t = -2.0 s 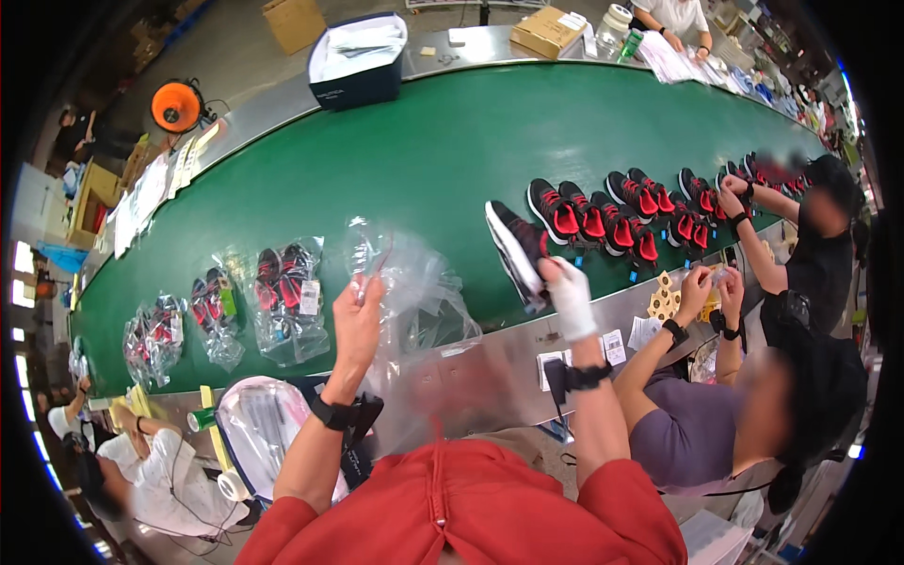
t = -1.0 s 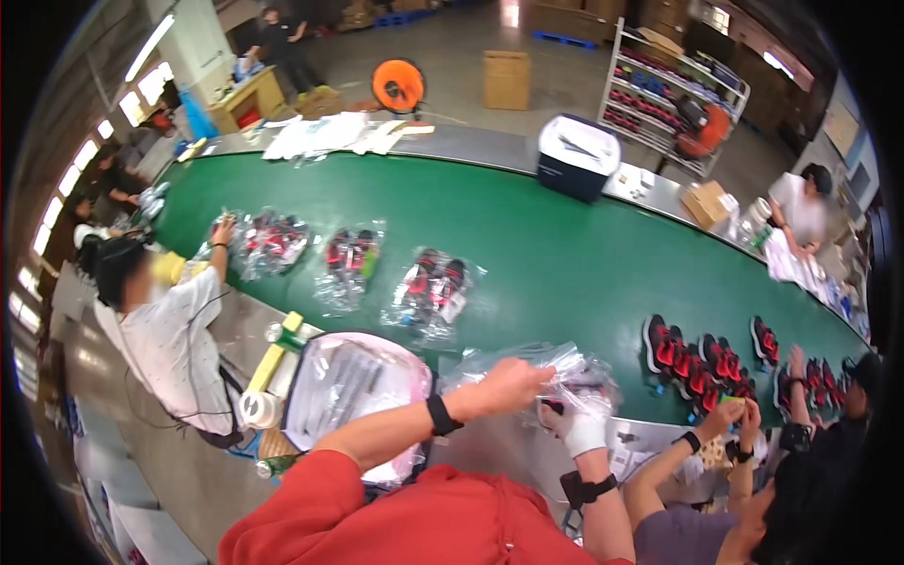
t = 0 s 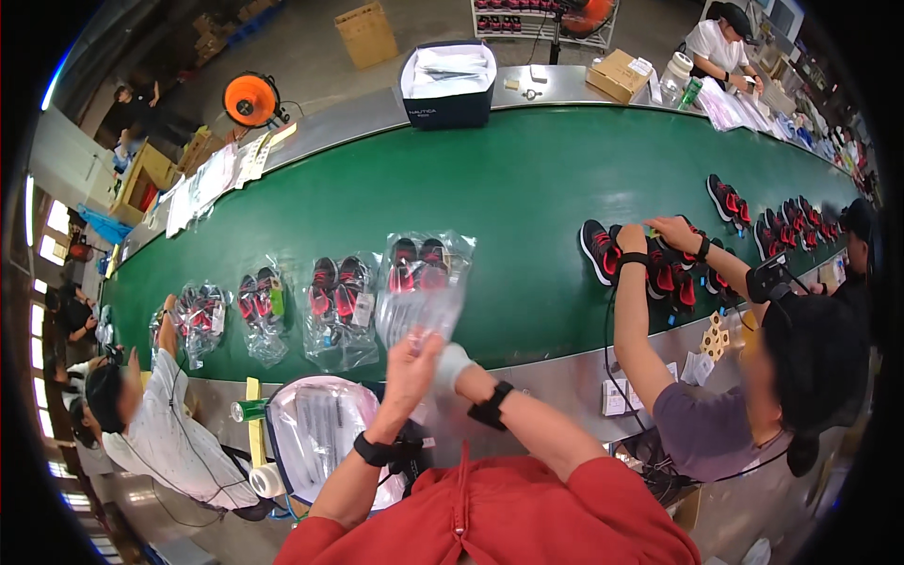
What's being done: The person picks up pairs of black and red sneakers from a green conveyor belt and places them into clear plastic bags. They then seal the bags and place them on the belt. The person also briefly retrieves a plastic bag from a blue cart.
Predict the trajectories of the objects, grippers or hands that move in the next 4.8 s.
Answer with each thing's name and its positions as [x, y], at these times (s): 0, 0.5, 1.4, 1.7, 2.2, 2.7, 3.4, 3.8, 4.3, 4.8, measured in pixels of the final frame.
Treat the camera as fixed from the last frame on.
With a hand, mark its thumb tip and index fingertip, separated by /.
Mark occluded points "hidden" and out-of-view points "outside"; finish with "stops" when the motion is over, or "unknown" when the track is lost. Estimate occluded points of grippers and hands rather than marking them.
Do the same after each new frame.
pair of black and red sneakers: [605, 251] [605, 251] [605, 251] [605, 251] [605, 251] [605, 251] [509, 257] [508, 255] [403, 354] [370, 356]
bunch of clear plastic bags: [421, 314] [435, 318] [473, 358] [450, 342] [387, 312] [397, 344] [374, 318] [372, 313] [323, 296] [447, 336]
clear plastic bag: hidden [455, 376] [482, 357] [498, 326] [431, 370] [410, 398] [399, 372] [395, 368] [355, 334] [380, 348]
left hand: [438, 336]/[439, 341] [426, 324]/[430, 323] [450, 427]/[452, 422] [427, 364]/[430, 362] [384, 334]/[383, 349] [393, 365]/[396, 363] [375, 343]/[380, 345] [374, 338]/[379, 345] [339, 319]/[348, 323] [457, 353]/[461, 350]
right hand: [413, 374]/[413, 364] [447, 359]/[453, 370] [454, 358]/[457, 348] [464, 364]/[472, 355] [430, 393]/[425, 385] [457, 371]/[450, 371] [508, 294]/[521, 271] [506, 290]/[521, 280] [442, 369]/[447, 361] [393, 409]/[398, 402]

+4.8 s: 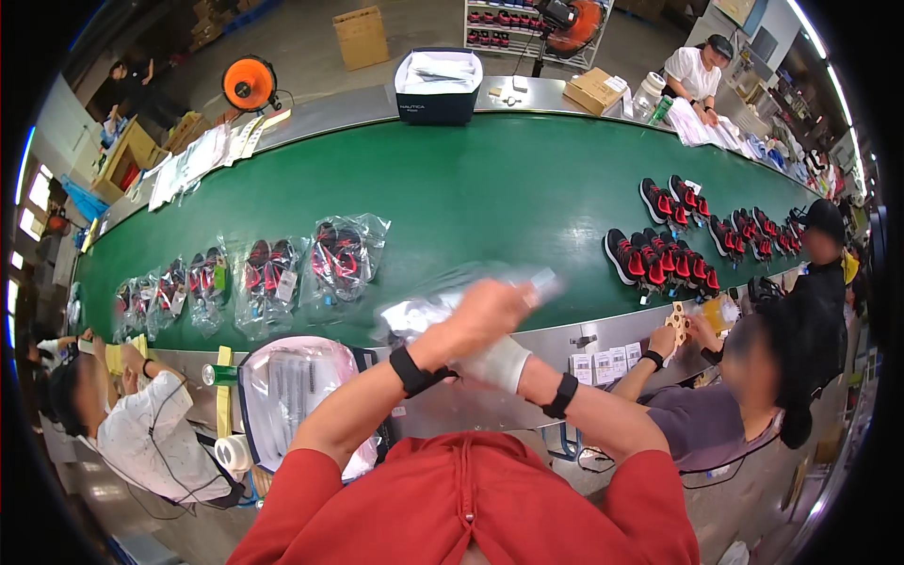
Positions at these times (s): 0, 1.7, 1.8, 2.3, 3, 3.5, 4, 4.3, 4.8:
pair of black and red sneakers: [431, 314] [433, 246] stops
bunch of clear plastic bags: [516, 287] [421, 241] [418, 241] [465, 296] [510, 343] [492, 292] [477, 282] [476, 289] [475, 293]
clear plastic bag: [445, 304] [430, 253] stops
clear plastic bag: hidden hidden hidden [485, 341] [522, 344] [524, 290] [494, 336] stops
left hand: [528, 299]/[526, 300] [420, 264]/[423, 268] [425, 267]/[428, 270] [468, 308]/[474, 316] [542, 399]/[536, 402] [487, 314]/[480, 324] [469, 295]/[468, 311] [467, 306]/[468, 325] [470, 314]/[467, 327]
right hand: [449, 368]/[452, 362] [458, 297]/[458, 288] [459, 303]/[459, 295] [499, 342]/[502, 358] [489, 345]/[488, 326] [482, 342]/[486, 335] [500, 348]/[494, 340] [500, 362]/[494, 355] [503, 362]/[498, 356]

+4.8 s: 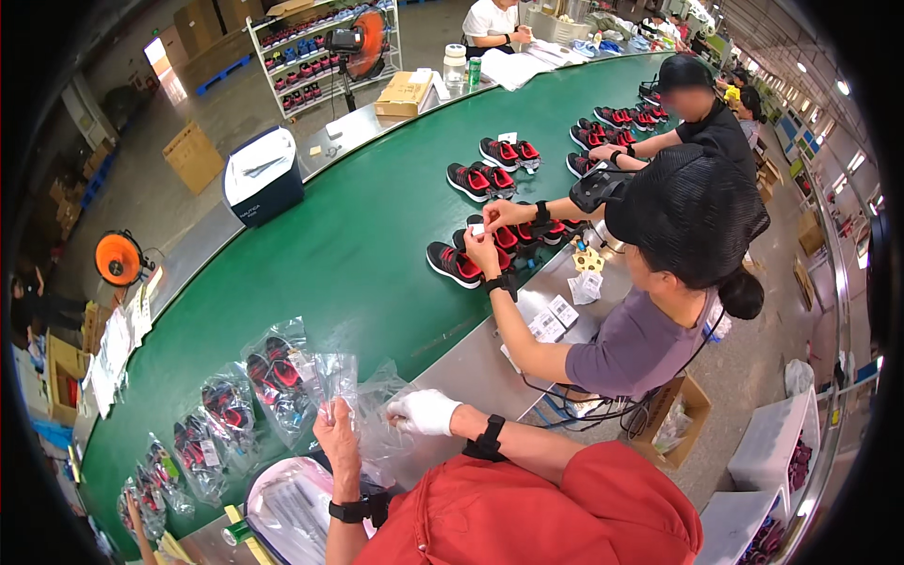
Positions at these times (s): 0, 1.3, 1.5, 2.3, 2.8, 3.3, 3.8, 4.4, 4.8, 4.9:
pair of black and red sneakers: [456, 261] [431, 277] [394, 357] [348, 381] [367, 422] [369, 394] [329, 345] [280, 373] stops
bunch of clear plastic bags: [333, 381] [303, 343] [301, 333] [366, 359] [339, 391] [345, 377] [319, 382] [320, 378] [330, 354] [295, 369]
clear plastic bag: [379, 410] [373, 371] [357, 378] [350, 379] [371, 418] [355, 402] [306, 348] [281, 384] stops
clear plastic bag: hidden hidden hidden hidden hidden hidden hidden hidden [368, 392] [370, 369]
left hand: [340, 402]/[346, 413] [317, 356]/[321, 360] [317, 349]/[325, 354] [398, 383]/[398, 379] [348, 420]/[345, 414] [400, 354]/[404, 358] [387, 368]/[384, 364] [331, 372]/[345, 375] [335, 364]/[347, 365] [317, 369]/[329, 368]
right hand: [398, 423]/[395, 418] [467, 275]/[448, 279] [437, 359]/[429, 348] [394, 430]/[386, 414] [382, 438]/[380, 417] [387, 397]/[380, 387] [365, 362]/[363, 351] [348, 390]/[352, 396] [389, 357]/[411, 365] [419, 341]/[438, 349]

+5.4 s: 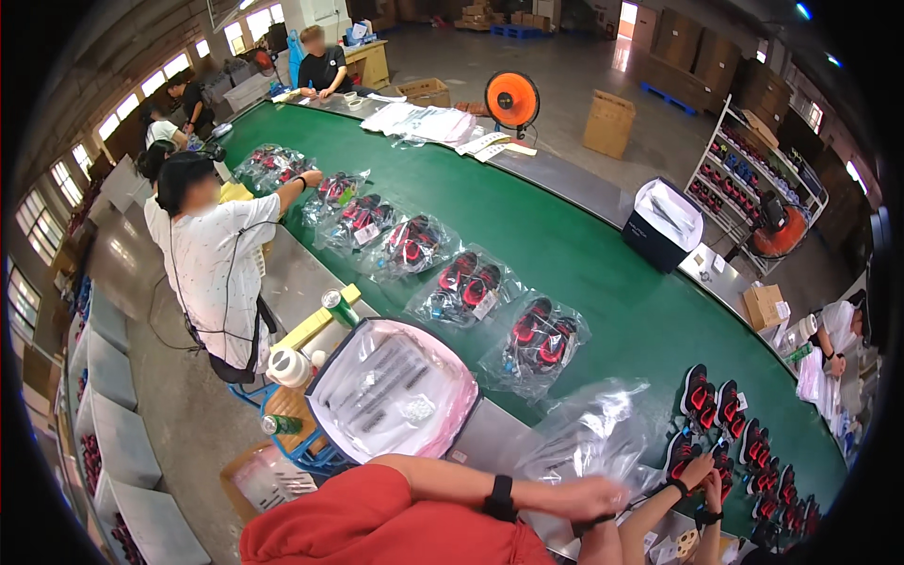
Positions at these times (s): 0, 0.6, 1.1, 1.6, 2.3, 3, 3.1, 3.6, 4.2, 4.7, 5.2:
pair of black and red sneakers: [699, 395] [699, 395] [693, 385] [686, 363] [560, 409] [547, 400] [535, 399] [573, 359] [544, 339] stops
bunch of clear plastic bags: [579, 452] [594, 368] [598, 378] [582, 351] [578, 368] [563, 410] [610, 372] [590, 401] [521, 334] [553, 378] [573, 468]
clear plastic bag: [600, 424] [570, 419] [600, 424] [576, 403] [560, 389] [546, 393] [539, 391] [575, 365] [545, 347] stops
clear plastic bag: hidden hidden hidden hidden hidden hidden hidden hidden hidden [566, 426] [588, 455]
left hand: [609, 500]/[603, 495] [585, 389]/[578, 393] [587, 392]/[577, 398] [578, 368]/[573, 374] [620, 389]/[614, 395] [591, 461]/[600, 452] [600, 401]/[602, 393] [630, 451]/[628, 443] [511, 355]/[508, 361] [560, 374]/[559, 379] [567, 529]/[577, 531]
right hand: [576, 452]/[584, 440] [534, 448]/[533, 442] [669, 403]/[686, 399] [692, 372]/[688, 372] [549, 457]/[562, 454] [539, 437]/[553, 433] [540, 431]/[556, 430] [546, 411]/[554, 405] [516, 417]/[513, 418] [603, 445]/[599, 452] [578, 439]/[580, 432]

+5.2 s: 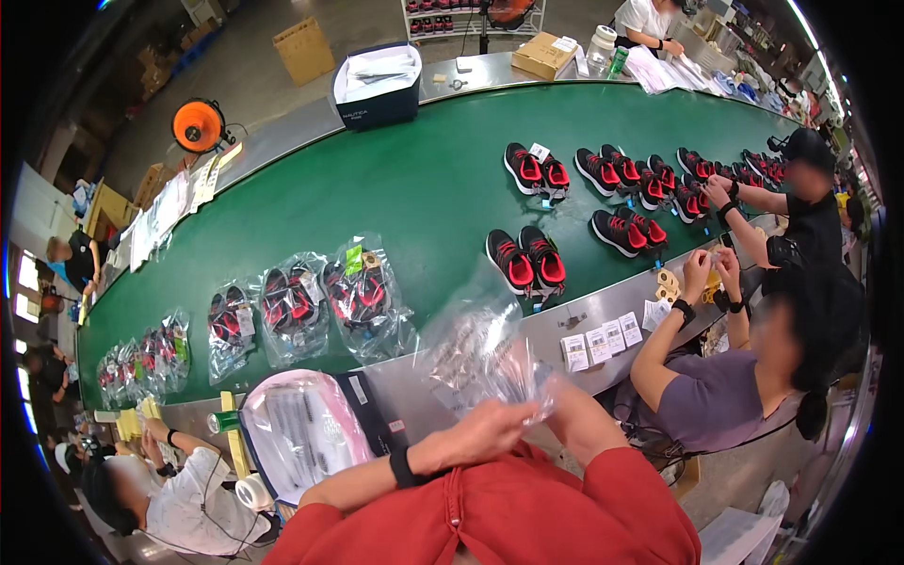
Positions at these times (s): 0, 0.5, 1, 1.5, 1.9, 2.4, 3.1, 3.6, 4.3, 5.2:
pair of black and red sneakers: [525, 261] [525, 261] [523, 258] [493, 307] [486, 339] [483, 308] [495, 320] [419, 246] [359, 276] [359, 276]
bunch of clear plastic bags: [473, 367] [423, 285] [439, 262] [428, 247] [468, 243] [413, 322] [457, 229] [409, 302] hidden hidden
clear plastic bag: [480, 339] [449, 337] [471, 325] [450, 320] [475, 305] [487, 301] [485, 296] [410, 254] [363, 288] [363, 288]
clear plastic bag: hidden hidden hidden hidden hidden hidden hidden hidden [490, 280] [509, 289]
left hand: [526, 417]/[538, 410] [423, 308]/[419, 307] [438, 292]/[437, 292] [433, 278]/[431, 281] [475, 270]/[471, 266] [516, 375]/[514, 371] [488, 268]/[487, 261] [479, 309]/[475, 304] [440, 280]/[451, 294] [475, 331]/[473, 321]
right hand: [463, 331]/[462, 322] [440, 368]/[442, 365] [517, 295]/[529, 283] [528, 321]/[529, 316] [483, 399]/[490, 382] [474, 333]/[486, 324] [467, 358]/[464, 349] [450, 322]/[451, 315] [532, 276]/[545, 294] [481, 310]/[475, 276]

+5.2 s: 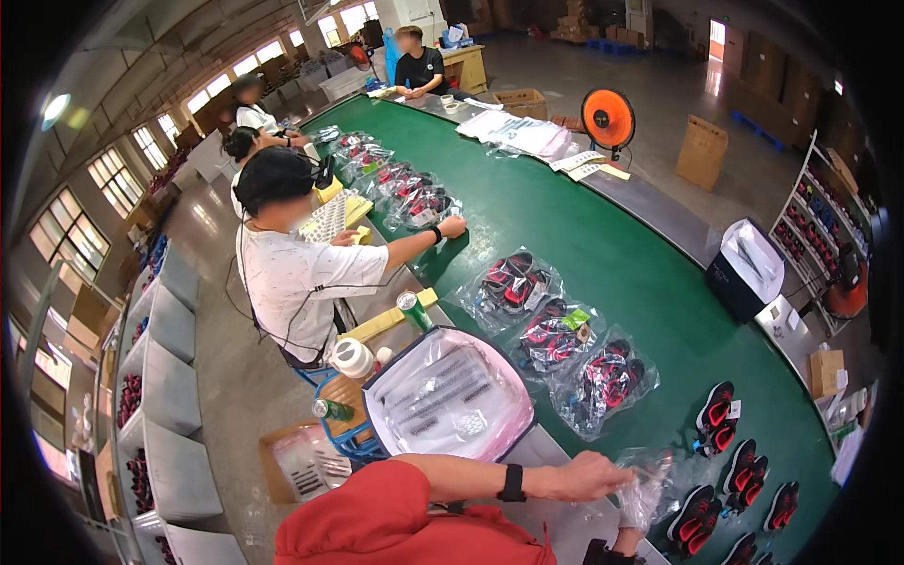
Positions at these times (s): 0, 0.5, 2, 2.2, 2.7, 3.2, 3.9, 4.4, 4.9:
pair of black and red sneakers: [716, 417] [716, 417] [579, 460] [627, 468] [643, 436] [647, 367] stops
clear plastic bag: [643, 483] [601, 466] [573, 459] [634, 475] [641, 459] [644, 373] stops
bunch of clear plastic bags: hidden hidden hidden hidden hidden [452, 412] [455, 413] [454, 419] [388, 378]
left hand: [617, 486]/[624, 479] [620, 435]/[621, 433] [650, 512]/[652, 511] [604, 519]/[614, 516] [632, 529]/[647, 522] [478, 455]/[471, 440] [457, 442]/[463, 441] [444, 440]/[452, 443] [372, 384]/[375, 385]
right hand: [624, 476]/[648, 454] [666, 466]/[665, 463] [589, 502]/[600, 501] [609, 492]/[619, 497] [630, 451]/[647, 457] [574, 462]/[577, 462] [551, 481]/[550, 476] [438, 472]/[445, 452] [535, 488]/[537, 475]

